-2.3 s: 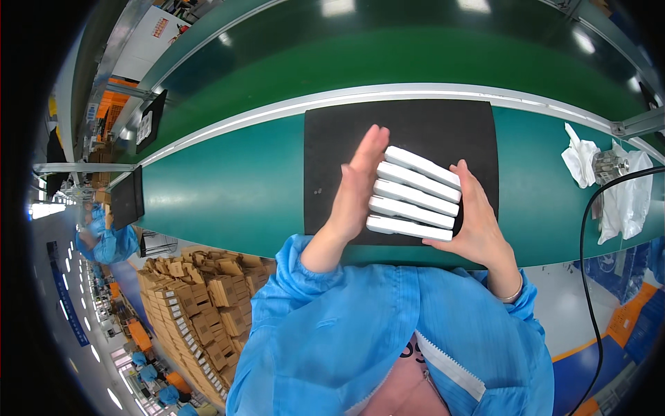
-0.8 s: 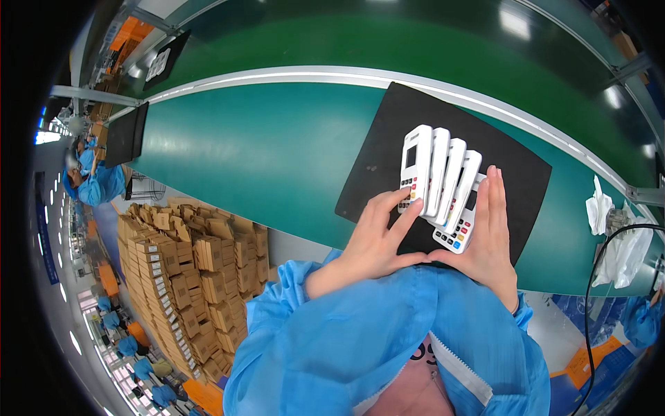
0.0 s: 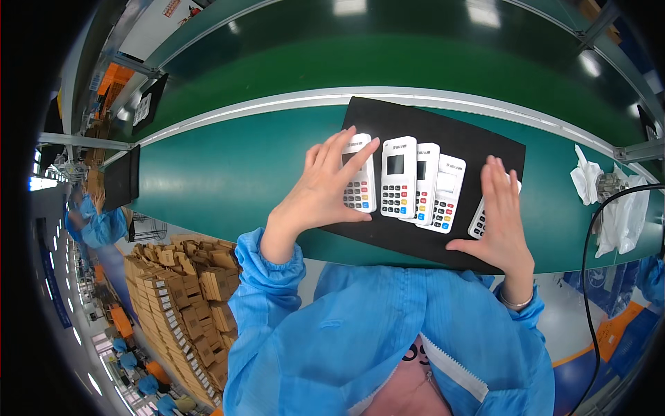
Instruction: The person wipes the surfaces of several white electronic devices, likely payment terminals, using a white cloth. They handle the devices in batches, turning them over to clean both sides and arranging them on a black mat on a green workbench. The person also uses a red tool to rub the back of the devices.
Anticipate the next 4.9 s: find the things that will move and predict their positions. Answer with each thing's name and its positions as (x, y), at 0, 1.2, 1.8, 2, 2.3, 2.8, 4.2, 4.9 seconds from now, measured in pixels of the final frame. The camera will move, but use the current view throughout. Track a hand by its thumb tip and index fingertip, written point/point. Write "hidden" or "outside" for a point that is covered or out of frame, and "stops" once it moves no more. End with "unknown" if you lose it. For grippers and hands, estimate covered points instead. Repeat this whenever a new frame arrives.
white payment terminal: (359, 174) (358, 168) (387, 173) stops
white payment terminal: (490, 211) (498, 209) (524, 202) stops
white cloth: (585, 177) (585, 177) (583, 173) (590, 186) (583, 215) (596, 214) (529, 197) (525, 196)
left hand: (363, 220)/(374, 141) (348, 213)/(338, 166) (371, 215)/(357, 171) (367, 215)/(353, 171) (361, 213)/(349, 171) (366, 213)/(351, 170) (383, 219)/(366, 172) (383, 221)/(366, 172)
right hand: (449, 247)/(486, 167) (513, 227)/(514, 214) (587, 184)/(589, 187) (609, 201)/(603, 190) (620, 217)/(608, 201) (616, 202)/(622, 192) (485, 206)/(484, 181) (480, 201)/(480, 180)

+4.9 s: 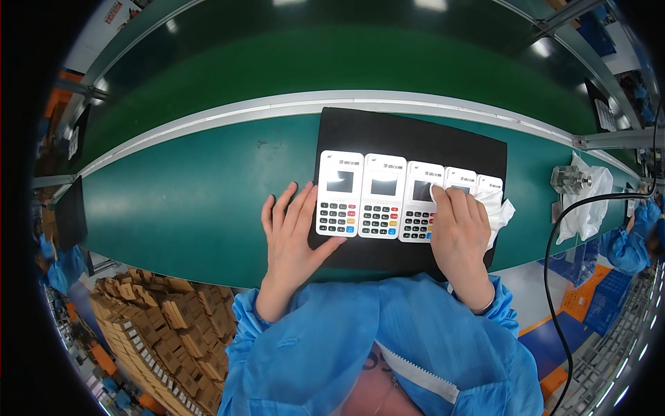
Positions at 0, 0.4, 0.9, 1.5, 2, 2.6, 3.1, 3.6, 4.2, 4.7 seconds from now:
white cloth: (494, 212) (493, 210) (497, 216) (522, 231) (512, 229) (513, 242) (573, 201) (523, 198) (427, 185) (489, 215)
left hand: (338, 237)/(314, 188) (335, 236)/(313, 187) (333, 237)/(312, 188) (332, 242)/(308, 193) (326, 254)/(298, 201) (329, 246)/(304, 197) (323, 232)/(301, 188) (330, 235)/(307, 189) (342, 236)/(318, 188) (337, 236)/(315, 188)
right hand: (441, 210)/(440, 188) (451, 227)/(448, 209) (439, 211)/(439, 189) (547, 251)/(552, 240) (523, 242)/(533, 234) (539, 249)/(527, 252) (596, 192)/(598, 192) (528, 201)/(531, 194) (384, 215)/(379, 177) (519, 217)/(508, 213)

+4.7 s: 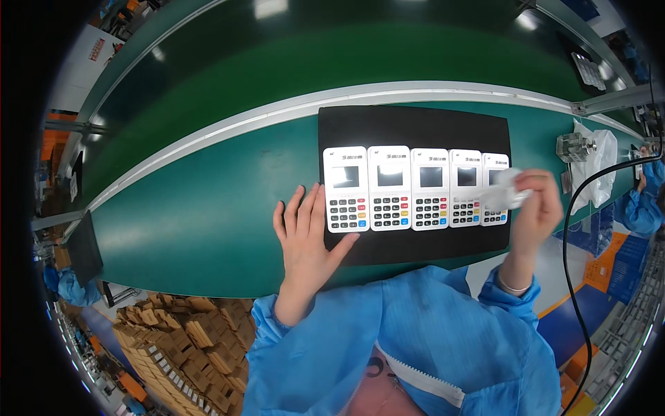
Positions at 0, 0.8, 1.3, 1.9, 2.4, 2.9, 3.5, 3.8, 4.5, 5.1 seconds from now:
white payment terminal: (346, 189) (169, 169) (139, 107) (136, 99) (126, 90) stops
white payment terminal: (390, 187) (198, 161) (159, 94) (154, 84) (136, 80) stops
white payment terminal: (430, 188) (227, 158) (175, 82) (168, 74) (147, 70) stops
white payment terminal: (465, 188) (261, 153) (196, 70) (187, 62) (160, 59) stops
white payment terminal: (496, 189) (301, 151) (220, 58) (212, 49) (181, 46) stops
black foam mat: (416, 184) (247, 162) (190, 85) (182, 78) (158, 72) stops
white cloth: (499, 193) (558, 181) stops
left hand: (350, 234)/(321, 188) (260, 228)/(235, 201) (202, 119)/(180, 106) (198, 102)/(178, 94) (432, 148)/(449, 129) (426, 188)/(453, 175) (410, 194)/(444, 177) (410, 193)/(446, 176) (414, 193)/(443, 175) (422, 200)/(450, 177)
right hand: (529, 191)/(518, 189) (359, 215)/(351, 154) (326, 267)/(298, 258) (330, 252)/(305, 253) (347, 253)/(327, 248) (290, 275)/(272, 275) (277, 264)/(257, 258) (277, 263)/(256, 254) (285, 273)/(264, 262) (306, 281)/(282, 271)

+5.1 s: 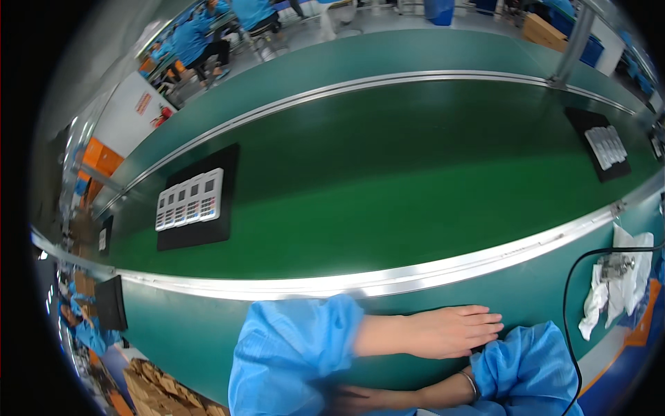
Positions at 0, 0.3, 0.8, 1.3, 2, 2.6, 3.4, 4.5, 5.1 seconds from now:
left hand: (467, 356)/(496, 334) (469, 357)/(495, 333) (474, 353)/(496, 333) (477, 351)/(500, 328) (473, 342)/(499, 323) (471, 342)/(501, 327) (464, 290)/(476, 278) (464, 355)/(483, 318) (441, 341)/(463, 319)
right hand: (352, 413)/(330, 406) (359, 414)/(335, 407) (367, 412)/(341, 406) (368, 410)/(344, 404) (353, 407)/(331, 399) (341, 391)/(320, 381) (354, 351)/(335, 334) (383, 336)/(371, 316) (359, 341)/(340, 322)

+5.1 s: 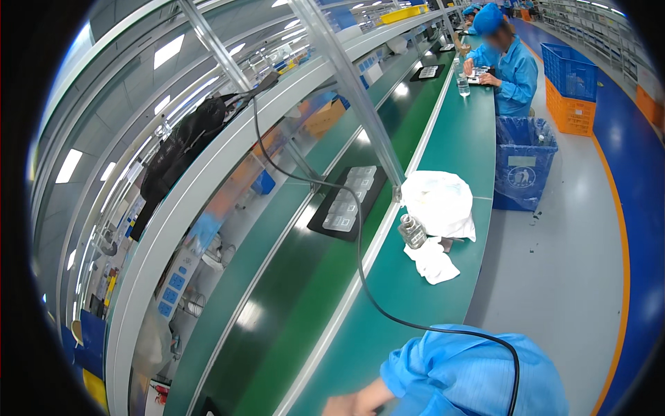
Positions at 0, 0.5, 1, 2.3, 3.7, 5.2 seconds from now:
black foam mat: (348, 202) (348, 202) (343, 208) (354, 390) stops
grey-backed payment terminal: (339, 222) (339, 222) (333, 229) outside outside outside
grey-backed payment terminal: (345, 208) (345, 208) (339, 214) outside stops
grey-backed payment terminal: (351, 196) (351, 196) (346, 201) (344, 401) stops
grey-backed payment terminal: (357, 184) (357, 184) (352, 190) (358, 384) stops
grey-backed payment terminal: (363, 173) (363, 173) (356, 178) (364, 368) (364, 368) (385, 350)
left hand: (352, 388)/(344, 371) (361, 386)/(344, 372) (362, 388)/(346, 374) (294, 389)/(294, 385) (399, 407)/(378, 390) outside
right hand: outside (343, 267)/(343, 243) (347, 245)/(358, 222) (352, 415)/(339, 414) (411, 386)/(391, 352) (410, 326)/(400, 325)

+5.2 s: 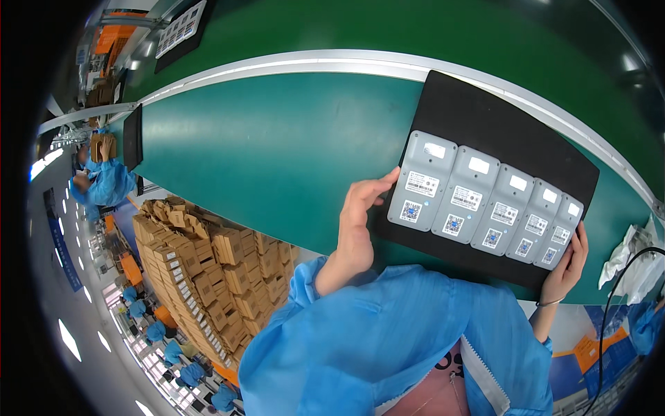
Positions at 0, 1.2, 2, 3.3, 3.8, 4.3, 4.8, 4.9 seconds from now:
grey-backed payment terminal: (421, 181) (409, 170) (476, 159) (515, 205) (509, 200) (459, 305) stops
grey-backed payment terminal: (464, 196) (464, 196) hidden hidden hidden (472, 293) (475, 289) (475, 287)
grey-backed payment terminal: (502, 211) (502, 211) hidden hidden hidden (485, 280) (485, 272) (485, 271)
grey-backed payment terminal: (534, 222) (534, 222) (534, 222) hidden hidden (496, 258) (496, 252) (497, 251)
grey-backed payment terminal: (559, 232) (564, 238) (538, 224) hidden hidden (526, 268) (527, 257) (528, 253)
left hand: (358, 228)/(385, 181) (415, 212)/(409, 158) (474, 224)/(480, 165) (498, 258)/(527, 215) (496, 232)/(495, 165) (450, 321)/(499, 243) (454, 325)/(498, 234) (455, 324)/(498, 236)
right hand: (571, 246)/(572, 229) (519, 248)/(547, 216) (513, 234)/(547, 194) (517, 233)/(543, 176) (500, 227)/(525, 177) (467, 263)/(547, 243) (475, 250)/(540, 219) (475, 247)/(536, 211)

